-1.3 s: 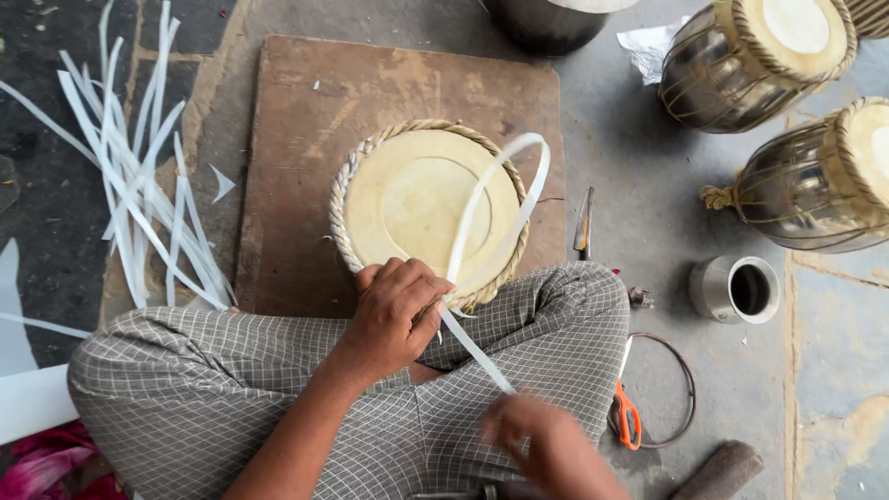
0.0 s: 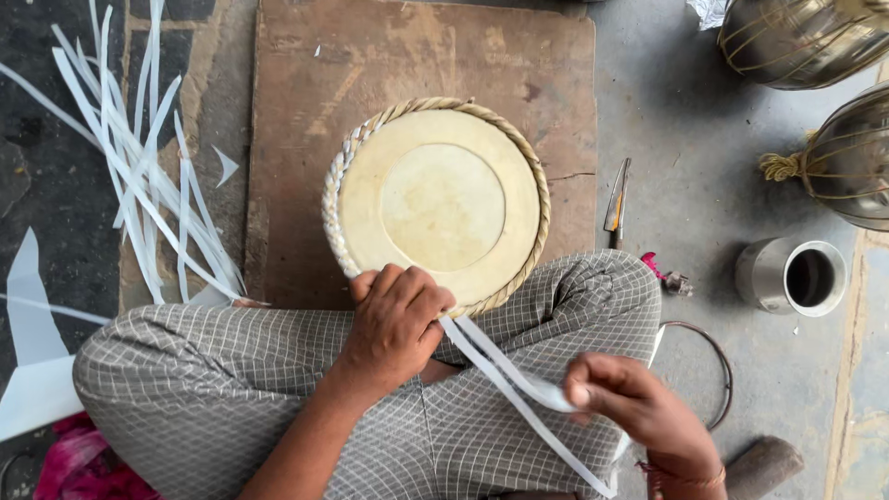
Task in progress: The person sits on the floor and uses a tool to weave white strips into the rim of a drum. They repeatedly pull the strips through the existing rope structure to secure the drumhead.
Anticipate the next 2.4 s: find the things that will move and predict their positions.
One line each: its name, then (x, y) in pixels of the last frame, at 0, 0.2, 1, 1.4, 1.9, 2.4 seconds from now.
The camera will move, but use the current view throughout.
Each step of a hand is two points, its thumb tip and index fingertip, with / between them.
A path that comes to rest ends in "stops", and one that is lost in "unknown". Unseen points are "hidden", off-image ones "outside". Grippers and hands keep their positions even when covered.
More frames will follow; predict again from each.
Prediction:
metal drum with cream head and partly white-woven rope rim: (436, 207) (436, 205) (436, 200) (437, 208) (427, 208) (409, 182)
long white weaving strip: (525, 382) (496, 369) (482, 357) (497, 352) (446, 75) (403, 84)
awl with dark wooden handle: outside outside outside outside (513, 375) (514, 250)
left hand: (440, 319)/(449, 300) (439, 318)/(452, 300) (437, 313)/(450, 300) (459, 321)/(450, 309) (436, 144)/(409, 156) (419, 127)/(408, 134)
right hand: (570, 387)/(576, 408) (490, 334)/(484, 351) (486, 324)/(485, 349) (487, 380)/(482, 374) (617, 347)/(600, 331) (523, 282)/(528, 230)

